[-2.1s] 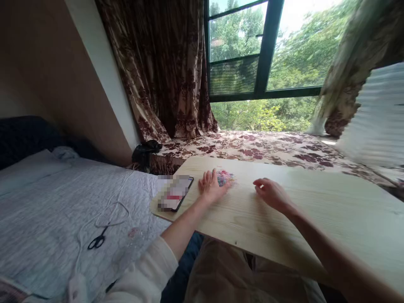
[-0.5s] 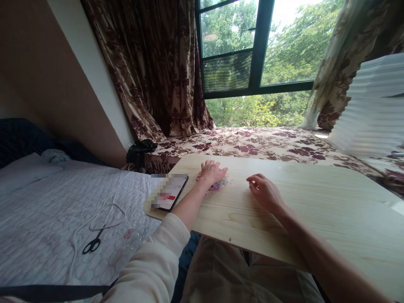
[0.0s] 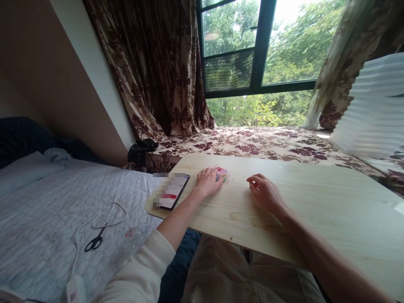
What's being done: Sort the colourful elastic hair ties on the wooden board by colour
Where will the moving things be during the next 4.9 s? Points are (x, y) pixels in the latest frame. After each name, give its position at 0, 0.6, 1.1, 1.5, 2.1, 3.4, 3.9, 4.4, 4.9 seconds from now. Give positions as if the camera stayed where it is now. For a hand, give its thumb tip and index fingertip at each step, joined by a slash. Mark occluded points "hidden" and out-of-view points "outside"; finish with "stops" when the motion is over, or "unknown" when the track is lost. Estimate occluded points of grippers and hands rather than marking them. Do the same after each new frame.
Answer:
left hand: (222, 178)/(218, 169) (217, 184)/(213, 172) (213, 185)/(209, 174) (213, 186)/(215, 183) (214, 183)/(214, 185) (211, 181)/(215, 181) (215, 180)/(217, 182) (235, 193)/(237, 193) (226, 189)/(233, 184)

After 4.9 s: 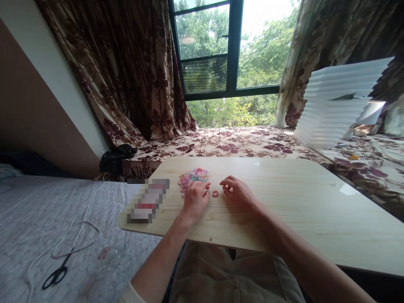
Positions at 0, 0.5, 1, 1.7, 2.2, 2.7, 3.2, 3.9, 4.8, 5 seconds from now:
thick pink hair tie: (215, 194) (215, 193) (223, 185) (241, 181) (254, 178) stops
left hand: (206, 189)/(212, 184) (207, 190)/(212, 190) (206, 190)/(211, 190) (203, 188)/(208, 189) (217, 185)/(214, 182) (216, 195)/(219, 189) (212, 191)/(216, 187) (209, 190)/(214, 187) (219, 197)/(225, 194) (220, 196)/(226, 192)
right hand: (225, 186)/(218, 186) (217, 191)/(215, 193) (224, 185)/(223, 187) (251, 174)/(245, 170) (231, 185)/(223, 184) (231, 185)/(223, 183) (225, 189)/(219, 188) (255, 189)/(255, 195) (252, 186)/(249, 183) (254, 184)/(252, 182)

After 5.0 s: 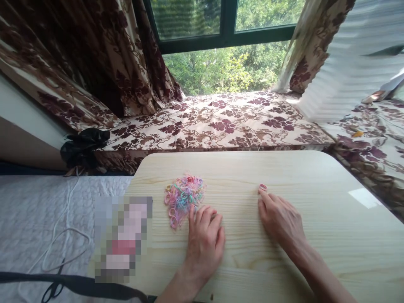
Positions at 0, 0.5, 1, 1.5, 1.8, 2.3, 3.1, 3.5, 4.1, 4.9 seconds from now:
thick pink hair tie: hidden hidden hidden hidden hidden (200, 219) (216, 222) (225, 225) (231, 218) (229, 216)
left hand: (218, 225)/(225, 218) (210, 228)/(215, 223) (176, 222)/(180, 221) (176, 223)/(176, 226) (175, 223)/(176, 227) (197, 224)/(201, 225) (212, 224)/(216, 225) (221, 226)/(224, 231) (213, 225)/(219, 222) (216, 227)/(224, 222)
right hand: (260, 199)/(256, 191) (243, 212)/(238, 208) (243, 211)/(238, 207) (243, 210)/(239, 207) (244, 210)/(239, 207) (244, 210)/(239, 208) (246, 212)/(239, 210) (234, 226)/(228, 220) (242, 212)/(239, 215) (235, 215)/(234, 218)

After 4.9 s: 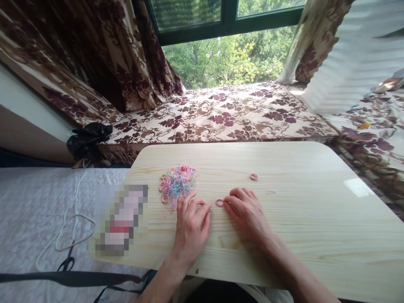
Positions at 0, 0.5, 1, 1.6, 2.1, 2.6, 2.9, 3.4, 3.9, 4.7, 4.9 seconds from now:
thick pink hair tie: (220, 202) (221, 201) (248, 177) (261, 173) stops
left hand: (205, 211)/(213, 206) (203, 212)/(211, 206) (198, 210)/(204, 204) (184, 199)/(187, 198) (188, 194)/(190, 195) (194, 196)/(197, 198) (210, 196)/(215, 198) (211, 195)/(216, 198) (214, 200)/(217, 199) (212, 198)/(215, 197) (210, 197)/(213, 196)
right hand: (225, 200)/(224, 204) (223, 200)/(223, 204) (251, 175)/(252, 180) (226, 190)/(222, 187) (216, 198)/(213, 198) (218, 195)/(213, 197) (221, 195)/(213, 197) (220, 196)/(213, 194) (221, 197)/(214, 194) (220, 198)/(215, 197) (222, 197)/(218, 197)

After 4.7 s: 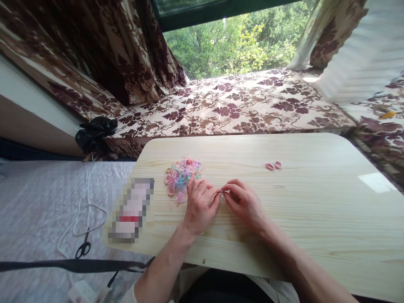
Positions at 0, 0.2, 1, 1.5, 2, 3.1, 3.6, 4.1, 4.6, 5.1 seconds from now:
thin lilac elastic band: (280, 187) (280, 187) (280, 187) (280, 187) (280, 187) (280, 187) (280, 187) (280, 187) (312, 204) (310, 201)
thin pink elastic band: hidden hidden hidden hidden (280, 188) (291, 191) (303, 190) (307, 189) stops
right hand: (226, 192)/(221, 191) (229, 191)/(224, 191) (231, 184)/(227, 181) (232, 185)/(231, 190) (285, 188)/(284, 191) (295, 189)/(295, 192) (305, 190)/(302, 195) (314, 190)/(310, 193) (314, 201)/(314, 208) (244, 197)/(240, 201)

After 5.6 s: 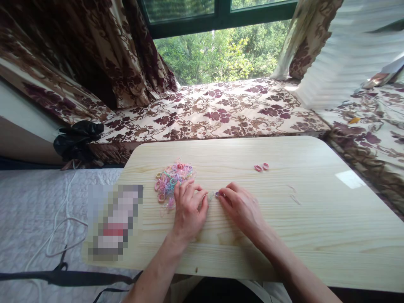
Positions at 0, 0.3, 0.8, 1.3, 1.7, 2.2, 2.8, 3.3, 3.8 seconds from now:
thick purple hair tie: (217, 194) (231, 192) (256, 165) (253, 165) (255, 153) stops
left hand: (205, 195)/(210, 194) (204, 194)/(210, 194) (204, 195)/(209, 194) (204, 194)/(209, 194) (203, 194)/(208, 194) (200, 192)/(206, 192) (210, 197)/(210, 198) (210, 194)/(212, 199) (213, 193)/(215, 198)
right hand: (221, 193)/(220, 198) (235, 187)/(236, 195) (268, 155)/(265, 158) (253, 162)/(257, 165) (260, 153)/(256, 156) (262, 161)/(261, 161) (224, 188)/(222, 191) (223, 194)/(219, 194) (222, 194)/(220, 198)

